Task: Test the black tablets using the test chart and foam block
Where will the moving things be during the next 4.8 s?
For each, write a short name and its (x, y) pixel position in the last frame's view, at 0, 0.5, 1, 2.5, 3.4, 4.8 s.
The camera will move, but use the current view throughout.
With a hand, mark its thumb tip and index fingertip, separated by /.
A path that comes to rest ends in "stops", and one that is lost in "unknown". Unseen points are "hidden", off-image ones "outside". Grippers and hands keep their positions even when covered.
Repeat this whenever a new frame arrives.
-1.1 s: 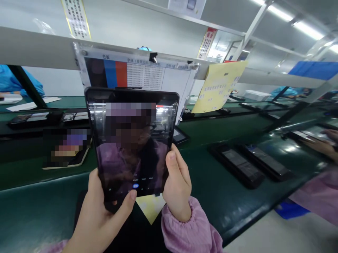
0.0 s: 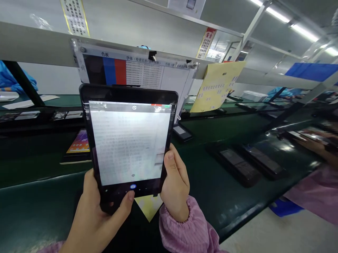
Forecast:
black tablet: (129, 143) (135, 139) (112, 161) (94, 226) stops
white foam block: hidden hidden hidden (116, 176) (113, 176) (145, 173)
left hand: (128, 182)/(114, 166) (107, 187)/(112, 162) (83, 188)/(91, 178) outside/(64, 226) outside/(69, 222) outside/(70, 224)
right hand: (168, 148)/(154, 142) (170, 148)/(161, 138) (145, 157)/(137, 150) (118, 177)/(111, 171) (115, 178)/(101, 176) (115, 190)/(109, 184)

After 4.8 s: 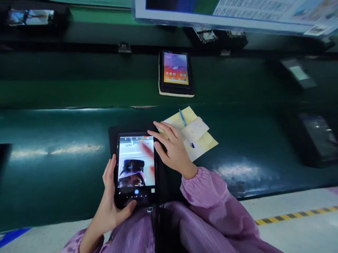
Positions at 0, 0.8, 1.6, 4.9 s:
black tablet: (136, 166) (139, 166) (136, 169) (184, 73)
black tablet: (176, 70) (176, 70) (176, 70) (248, 71)
left hand: (134, 192)/(114, 160) (134, 191)/(114, 160) (136, 191)/(114, 160) (132, 135)/(127, 125)
right hand: (155, 141)/(147, 132) (152, 146)/(147, 132) (134, 154)/(129, 142) (274, 72)/(263, 74)

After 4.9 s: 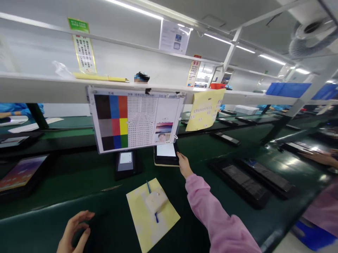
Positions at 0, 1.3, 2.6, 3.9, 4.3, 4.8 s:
black tablet: (166, 150) (89, 240) (91, 236) (95, 248) (118, 219) (140, 178)
left hand: (90, 220)/(87, 210) (60, 212)/(80, 206) (69, 216)/(78, 211) (41, 220)/(68, 205) outside/(97, 207) (138, 227)/(99, 176)
right hand: (176, 150)/(175, 151) outside/(116, 204) outside/(116, 205) (118, 225)/(110, 228) (143, 198)/(137, 193) (172, 177)/(159, 167)

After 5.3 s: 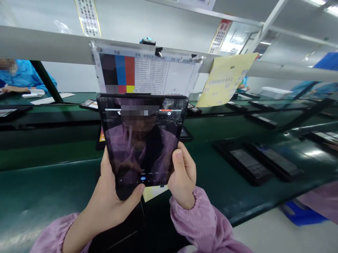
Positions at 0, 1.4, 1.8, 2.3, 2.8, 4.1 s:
black tablet: (142, 144) (142, 141) (146, 139) (130, 159) (116, 199) (116, 199)
white foam block: hidden hidden hidden hidden (158, 167) (132, 161)
left hand: (139, 179)/(109, 139) (133, 182)/(128, 147) (123, 181)/(115, 142) (107, 182)/(104, 161) (91, 212)/(94, 196) (114, 222)/(93, 198)
right hand: (178, 147)/(163, 136) (178, 149)/(161, 140) (177, 148)/(167, 140) (151, 150)/(143, 148) (164, 171)/(151, 157) (124, 161)/(129, 157)

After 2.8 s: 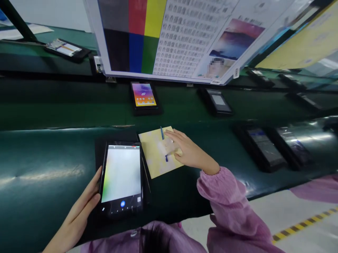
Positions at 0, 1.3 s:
white foam block: (170, 145) (139, 136)
left hand: (96, 190)/(97, 170) (121, 198)/(96, 171)
right hand: (177, 152)/(163, 134) (131, 137)/(136, 132)

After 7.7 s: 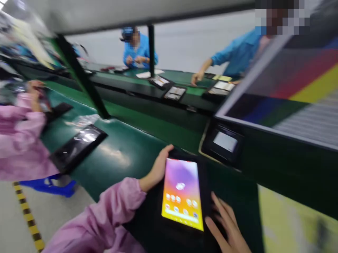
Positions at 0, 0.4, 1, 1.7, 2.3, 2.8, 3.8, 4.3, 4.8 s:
black tablet: (182, 193) (182, 195) (180, 197) (182, 197) (184, 201) (183, 203) (183, 198) (185, 196) (216, 185)
left hand: (169, 151)/(173, 147) (170, 156)/(174, 152) (163, 151)/(164, 156) (164, 156)/(162, 163) (171, 160)/(169, 159) (172, 167)/(168, 158) (169, 166)/(167, 156) (170, 166)/(168, 157) (190, 189)/(189, 164)

